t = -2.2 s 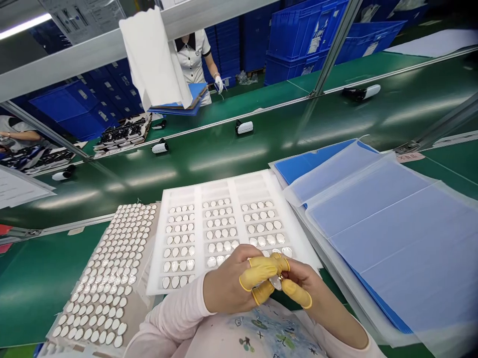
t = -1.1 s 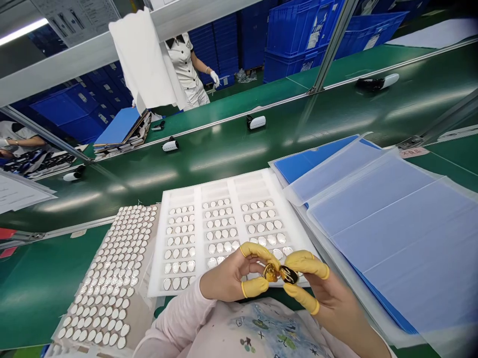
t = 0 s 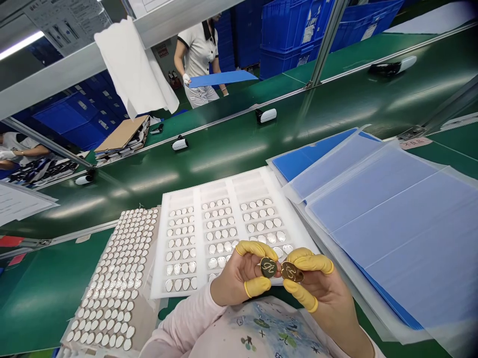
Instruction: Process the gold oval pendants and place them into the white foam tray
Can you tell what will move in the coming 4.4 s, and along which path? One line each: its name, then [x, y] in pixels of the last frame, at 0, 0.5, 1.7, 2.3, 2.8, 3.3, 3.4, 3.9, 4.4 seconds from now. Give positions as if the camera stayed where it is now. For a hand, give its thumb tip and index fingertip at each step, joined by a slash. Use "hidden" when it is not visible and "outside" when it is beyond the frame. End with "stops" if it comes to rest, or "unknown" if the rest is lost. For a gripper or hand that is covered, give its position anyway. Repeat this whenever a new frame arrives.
gold oval pendant: [268, 266] hidden [237, 199] stops
gold oval pendant: [291, 272] [307, 267] [288, 279] [272, 284] [273, 282] [278, 292] [279, 298] [284, 311] [276, 284]
left hand: [271, 291]/[261, 257] [241, 211]/[246, 206] [280, 276]/[275, 282] [264, 276]/[261, 283] [264, 274]/[263, 280] [270, 281]/[268, 287] [269, 284]/[269, 292] [269, 293]/[273, 301] [268, 274]/[269, 283]
right hand: [289, 278]/[298, 270] [304, 272]/[312, 261] [285, 286]/[295, 279] [277, 294]/[282, 295] [269, 286]/[275, 285] [275, 277]/[280, 311] [278, 279]/[281, 314] [286, 291]/[295, 334] [275, 284]/[284, 310]

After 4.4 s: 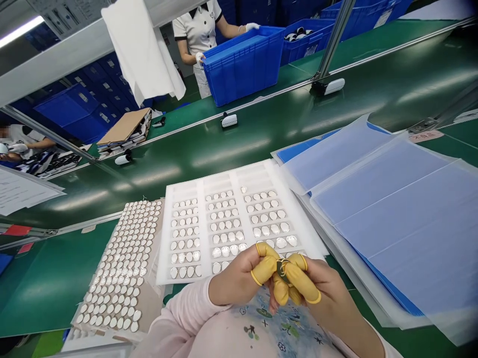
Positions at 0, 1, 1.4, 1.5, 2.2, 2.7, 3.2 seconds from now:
gold oval pendant: [283, 268] [275, 256] [270, 261] [269, 262] [265, 261] [262, 253] [254, 191]
left hand: [276, 258]/[275, 269] [268, 252]/[268, 259] [271, 252]/[264, 260] [272, 253]/[263, 262] [274, 268]/[260, 264] [263, 245]/[261, 248] [250, 230]/[257, 231]
right hand: [283, 268]/[291, 293] [284, 254]/[279, 266] [280, 255]/[281, 270] [278, 255]/[280, 269] [274, 256]/[279, 271] [270, 249]/[276, 260] [254, 196]/[256, 192]

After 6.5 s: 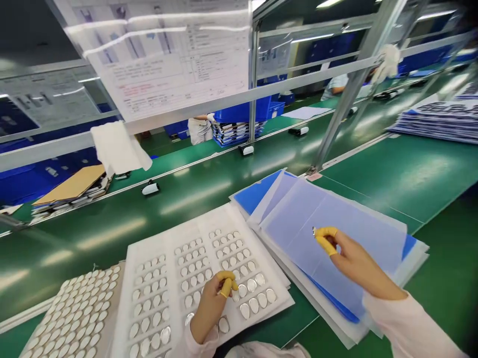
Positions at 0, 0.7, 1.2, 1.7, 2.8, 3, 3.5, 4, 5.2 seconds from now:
gold oval pendant: [314, 232] [250, 316] [246, 319] [247, 318] [244, 310] [244, 312] [243, 310] [243, 308] [236, 299]
left hand: [234, 278]/[235, 279] [254, 336]/[246, 320] [250, 337]/[243, 317] [244, 322]/[255, 322] [245, 326]/[244, 308] [244, 325]/[245, 310] [233, 303]/[238, 313] [236, 302]/[239, 312] [229, 292]/[233, 305]
right hand: [317, 235]/[316, 237] [258, 328]/[255, 339] [252, 330]/[250, 337] [251, 324]/[245, 328] [253, 322]/[244, 307] [251, 322]/[244, 303] [244, 323]/[240, 301] [245, 297]/[253, 319] [240, 300]/[237, 310]

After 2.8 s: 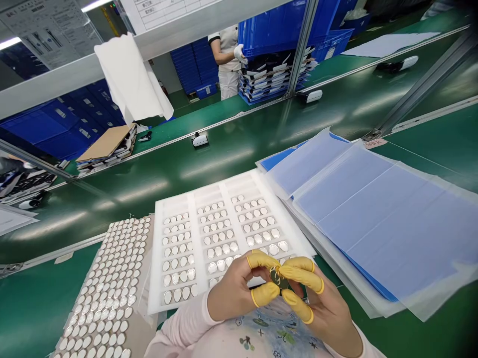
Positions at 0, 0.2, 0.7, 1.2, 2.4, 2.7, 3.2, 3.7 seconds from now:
gold oval pendant: [279, 277] [278, 279] [276, 276] [278, 274] [268, 265] [266, 265] [263, 269] [261, 252]
left hand: [280, 292]/[280, 275] [279, 291]/[281, 278] [268, 269]/[269, 277] [271, 269]/[271, 276] [261, 258]/[262, 267] [259, 257]/[260, 267] [255, 261]/[257, 270] [248, 252]/[250, 264]
right hand: [287, 289]/[280, 276] [284, 288]/[280, 271] [276, 287]/[273, 268] [282, 266]/[287, 286] [275, 268]/[269, 274] [271, 262]/[267, 274] [269, 266]/[265, 279] [260, 245]/[263, 253]

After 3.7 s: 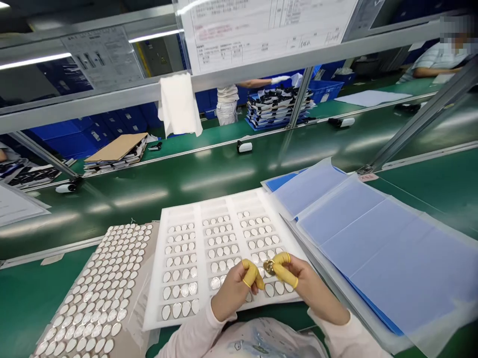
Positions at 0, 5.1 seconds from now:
gold oval pendant: [270, 267] [252, 213]
left hand: [258, 266]/[257, 280] [283, 315]/[282, 322]

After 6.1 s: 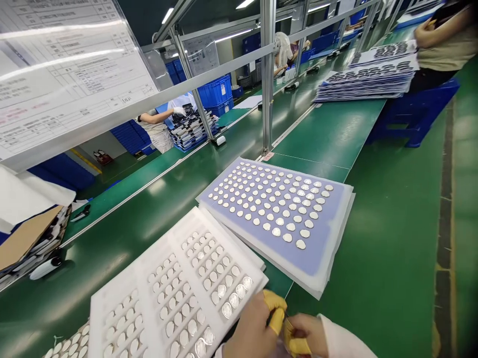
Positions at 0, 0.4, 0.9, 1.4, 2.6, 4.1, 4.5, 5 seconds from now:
gold oval pendant: hidden [300, 243] [285, 261] [257, 294] outside [215, 310] [207, 233] [204, 228]
gold oval pendant: hidden hidden hidden [252, 295] outside [194, 335] [187, 311] [190, 230]
left hand: [277, 318]/[288, 319] [287, 250]/[295, 251] [286, 249]/[290, 245] [248, 302]/[250, 310] outside [186, 343]/[198, 324] [188, 322]/[190, 305] [190, 231]/[190, 228]
right hand: [279, 326]/[286, 337] [300, 249]/[299, 248] [299, 246]/[298, 249] [258, 301]/[266, 308] outside [218, 319]/[211, 304] [207, 238]/[206, 232] [204, 232]/[203, 226]

